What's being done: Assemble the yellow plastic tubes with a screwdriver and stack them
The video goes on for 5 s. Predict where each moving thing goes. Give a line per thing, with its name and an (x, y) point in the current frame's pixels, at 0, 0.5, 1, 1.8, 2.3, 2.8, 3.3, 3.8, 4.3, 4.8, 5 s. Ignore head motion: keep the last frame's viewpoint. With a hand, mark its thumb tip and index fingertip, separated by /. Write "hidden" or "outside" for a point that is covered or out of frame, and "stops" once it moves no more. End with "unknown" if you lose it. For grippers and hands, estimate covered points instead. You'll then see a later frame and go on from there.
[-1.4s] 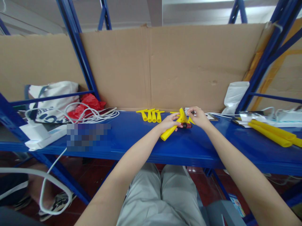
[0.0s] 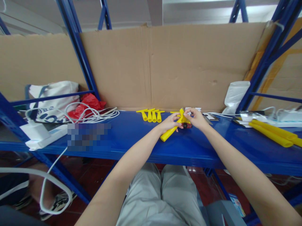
long yellow T-shaped tube handle: (172, 129) (172, 128) (173, 128) (173, 126) (166, 123) (166, 123) (168, 126) stops
red and black screwdriver: (184, 126) (184, 126) (184, 126) (184, 126) (179, 126) (190, 112) (197, 107) stops
left hand: (182, 125)/(184, 114) (182, 125)/(184, 114) (183, 124)/(184, 114) (180, 119)/(178, 110) (168, 116)/(164, 110) (168, 116)/(165, 110) (173, 120)/(172, 113) stops
right hand: (184, 114)/(185, 115) (183, 113)/(185, 112) (183, 113)/(185, 112) (183, 115)/(185, 112) (184, 129)/(182, 126) (195, 103)/(197, 107) (215, 96)/(212, 103) (214, 97)/(211, 103) (214, 98)/(211, 102) (212, 98)/(210, 101) (208, 100)/(207, 102)

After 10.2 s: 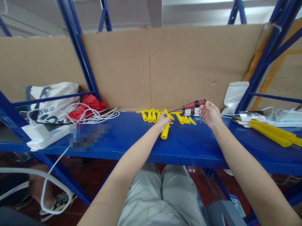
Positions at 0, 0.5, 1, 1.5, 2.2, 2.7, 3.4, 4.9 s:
red and black screwdriver: (191, 105) (191, 107) (193, 108) (192, 106) (193, 108) (195, 108) (186, 118) (178, 127)
right hand: (204, 98)/(204, 103) (203, 99)/(206, 106) (206, 98)/(204, 105) (205, 98)/(206, 104) (204, 99)/(208, 107) (204, 100)/(208, 107) (192, 111)/(193, 113) (191, 119)/(192, 122)

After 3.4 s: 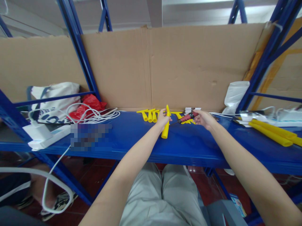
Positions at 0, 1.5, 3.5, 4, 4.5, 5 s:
long yellow T-shaped tube handle: (166, 125) (167, 124) (167, 125) (167, 125) (165, 126) (159, 117)
red and black screwdriver: (186, 117) (178, 127) stops
black and white packaging card: hidden hidden hidden (190, 101) (184, 105) (183, 102)
left hand: (170, 119)/(167, 109) (169, 118)/(168, 112) (163, 114)/(162, 110) (168, 116)/(164, 114) (169, 122)/(167, 117) (156, 108)/(158, 109)
right hand: (192, 110)/(193, 113) (191, 119)/(192, 122) unknown

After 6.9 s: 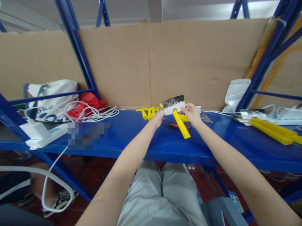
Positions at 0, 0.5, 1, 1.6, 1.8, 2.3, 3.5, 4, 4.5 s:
long yellow T-shaped tube handle: (179, 122) (184, 122) (181, 123) (183, 124) (184, 123) (248, 91) hidden hidden (238, 126)
black and white packaging card: (174, 105) (175, 105) (169, 111) (170, 112) (171, 110) (236, 89) (242, 116) (232, 119) (222, 121)
left hand: (168, 110)/(170, 108) (164, 99)/(170, 104) (165, 112)/(162, 105) (164, 111)/(161, 105) (164, 110)/(161, 105) (170, 115)/(171, 107) (170, 117)/(173, 111) stops
right hand: (179, 106)/(182, 108) (181, 106)/(184, 107) (176, 114)/(177, 111) (175, 119)/(170, 117) (179, 120)/(172, 117) (247, 96)/(237, 94) (247, 119)/(245, 117) unknown

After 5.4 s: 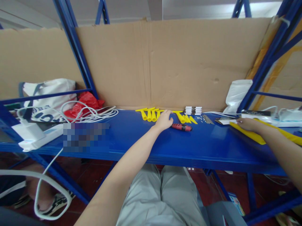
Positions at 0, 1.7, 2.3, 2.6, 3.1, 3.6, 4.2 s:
short yellow T-shaped plastic piece: (180, 116) (180, 116) (179, 116) (179, 116) (178, 117) (175, 117) (170, 117)
right hand: (235, 123)/(232, 126) (202, 121)/(200, 120) (181, 121)/(177, 119) (180, 122)/(177, 120) (177, 121)/(174, 121) (177, 116)/(172, 115) (174, 117)/(170, 115)

